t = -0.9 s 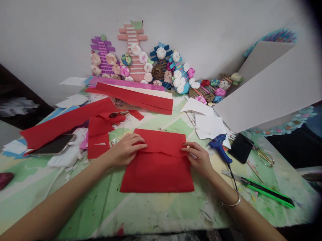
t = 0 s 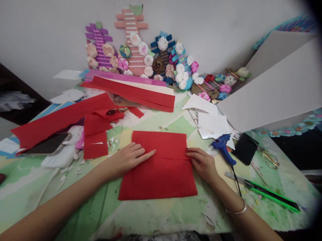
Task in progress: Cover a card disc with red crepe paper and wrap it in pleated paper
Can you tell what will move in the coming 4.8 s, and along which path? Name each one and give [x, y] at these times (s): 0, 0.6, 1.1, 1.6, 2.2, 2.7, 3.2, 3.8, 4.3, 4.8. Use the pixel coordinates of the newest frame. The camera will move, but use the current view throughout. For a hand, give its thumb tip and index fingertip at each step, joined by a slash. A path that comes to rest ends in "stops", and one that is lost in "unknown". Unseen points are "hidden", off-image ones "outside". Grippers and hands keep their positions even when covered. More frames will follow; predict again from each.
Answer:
blue hot glue gun: [222, 146] [222, 146] [222, 146] [222, 146] [222, 146] [223, 144] [231, 161] [173, 178] [173, 175] [181, 177]
left hand: [140, 157]/[156, 151] [143, 161]/[161, 156] [173, 161]/[177, 155] [159, 162]/[165, 151] [163, 158]/[165, 154] [161, 154]/[162, 155] [158, 151]/[159, 155] [155, 150]/[160, 153] [155, 150]/[160, 152] [156, 151]/[162, 153]
right hand: [193, 157]/[186, 156] [193, 157]/[186, 157] [193, 156]/[186, 156] [193, 156]/[187, 155] [229, 149]/[240, 143] [220, 149]/[224, 148] [213, 175]/[208, 172] [175, 190]/[175, 193] [174, 185]/[174, 190] [179, 184]/[182, 192]

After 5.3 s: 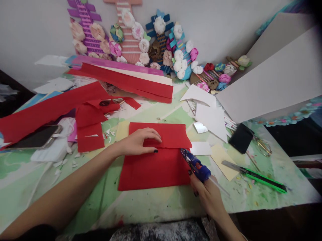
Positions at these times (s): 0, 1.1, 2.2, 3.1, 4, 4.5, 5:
blue hot glue gun: [197, 166] [202, 175] [160, 169] [153, 177] [215, 135] stops
left hand: [157, 149]/[162, 144] [133, 152]/[147, 143] [129, 143]/[135, 143] [127, 142]/[134, 142] [129, 142]/[134, 141] [130, 142]/[135, 141] [128, 146]/[138, 145]
right hand: [190, 172]/[193, 183] [193, 182]/[190, 180] [161, 177]/[163, 182] [155, 184]/[153, 184] [215, 140]/[220, 136] [191, 150]/[186, 148] [194, 151]/[188, 149]

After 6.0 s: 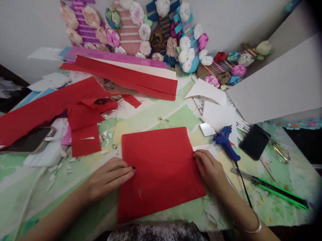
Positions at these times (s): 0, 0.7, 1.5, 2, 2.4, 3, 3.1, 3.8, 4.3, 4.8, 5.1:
red crepe paper sleeve on a white-handled card disc: [159, 171] [159, 172] [159, 174] [159, 173] [159, 175] [159, 175] [159, 175] [174, 114] [190, 80] [179, 102] [178, 103]
left hand: [118, 176]/[135, 173] [120, 181]/[139, 175] [139, 185]/[144, 173] [157, 185]/[161, 165] [146, 192]/[148, 170] [125, 196]/[137, 186] [132, 201]/[147, 194] [79, 167]/[84, 163] [120, 111]/[121, 104] [147, 96]/[127, 84] [150, 103]/[146, 99]
right hand: [198, 159]/[192, 157] [197, 160]/[190, 157] [202, 159]/[192, 153] [174, 179]/[168, 163] [187, 176]/[182, 158] [213, 166]/[197, 149] [210, 163]/[194, 146] [201, 155]/[205, 138] [198, 139]/[207, 122] [179, 148]/[169, 147] [176, 150]/[168, 149]

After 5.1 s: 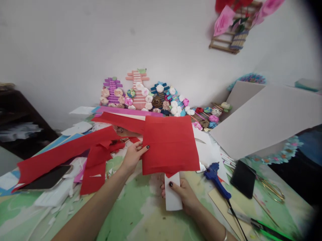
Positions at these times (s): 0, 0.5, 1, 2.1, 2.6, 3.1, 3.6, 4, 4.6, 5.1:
red crepe paper sleeve on a white-handled card disc: [170, 145] [173, 146] [174, 147] [168, 150] [167, 151] [165, 153] [165, 153] [164, 155] stops
left hand: [151, 146]/[148, 142] [158, 152]/[153, 144] [171, 175]/[173, 173] [168, 170]/[171, 155] [165, 165]/[172, 156] [162, 163]/[169, 156] [166, 176]/[172, 177] [165, 182]/[171, 180] [160, 183]/[168, 178] [152, 161]/[147, 149]
right hand: [170, 184]/[164, 186] [172, 179]/[169, 182] [171, 181]/[168, 179] [168, 187]/[167, 186] [171, 188]/[166, 184] [172, 189]/[166, 185] [168, 188]/[166, 186] [164, 194]/[163, 186] [179, 175]/[174, 168] [175, 172]/[177, 161]

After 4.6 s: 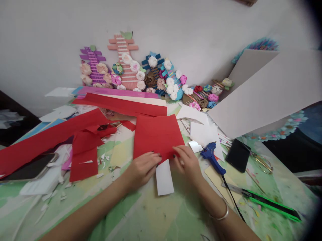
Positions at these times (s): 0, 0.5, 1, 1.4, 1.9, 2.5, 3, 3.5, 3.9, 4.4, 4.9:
red crepe paper sleeve on a white-handled card disc: [158, 139] [158, 137] [159, 134] [167, 83] [166, 126] [160, 154] [161, 161] [161, 168] [161, 171] stops
left hand: [156, 165]/[164, 159] [147, 143]/[142, 132] [146, 120]/[143, 118] [124, 79]/[123, 69] [134, 122]/[135, 117] [135, 155]/[138, 156] [135, 171]/[139, 170] [134, 176]/[139, 171] [136, 178]/[138, 175] [141, 180]/[144, 177] [144, 178]/[145, 177]
right hand: [176, 155]/[171, 149] [172, 152]/[173, 142] [174, 126]/[178, 121] [199, 98]/[204, 87] [194, 125]/[195, 123] [186, 151]/[182, 146] [187, 154]/[180, 149] [165, 194]/[159, 186] [162, 187]/[154, 179] [153, 185]/[150, 175] [155, 183]/[151, 179]

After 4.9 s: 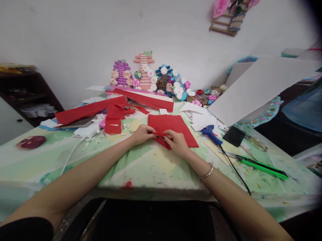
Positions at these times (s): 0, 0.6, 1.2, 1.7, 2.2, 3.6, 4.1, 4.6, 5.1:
left hand: [157, 135]/[157, 136] [155, 132]/[155, 134] [151, 132]/[150, 126] [148, 154]/[151, 146] [147, 164]/[150, 152] [143, 146]/[152, 141] [146, 148]/[151, 143] [156, 129]/[161, 126] [187, 136]/[191, 135]
right hand: [165, 137]/[162, 135] [165, 141]/[158, 142] [248, 156]/[243, 151] [162, 133]/[152, 132] [155, 136]/[146, 138] [154, 149]/[147, 150] [158, 159]/[149, 158] [190, 128]/[180, 124] [197, 142]/[188, 139]

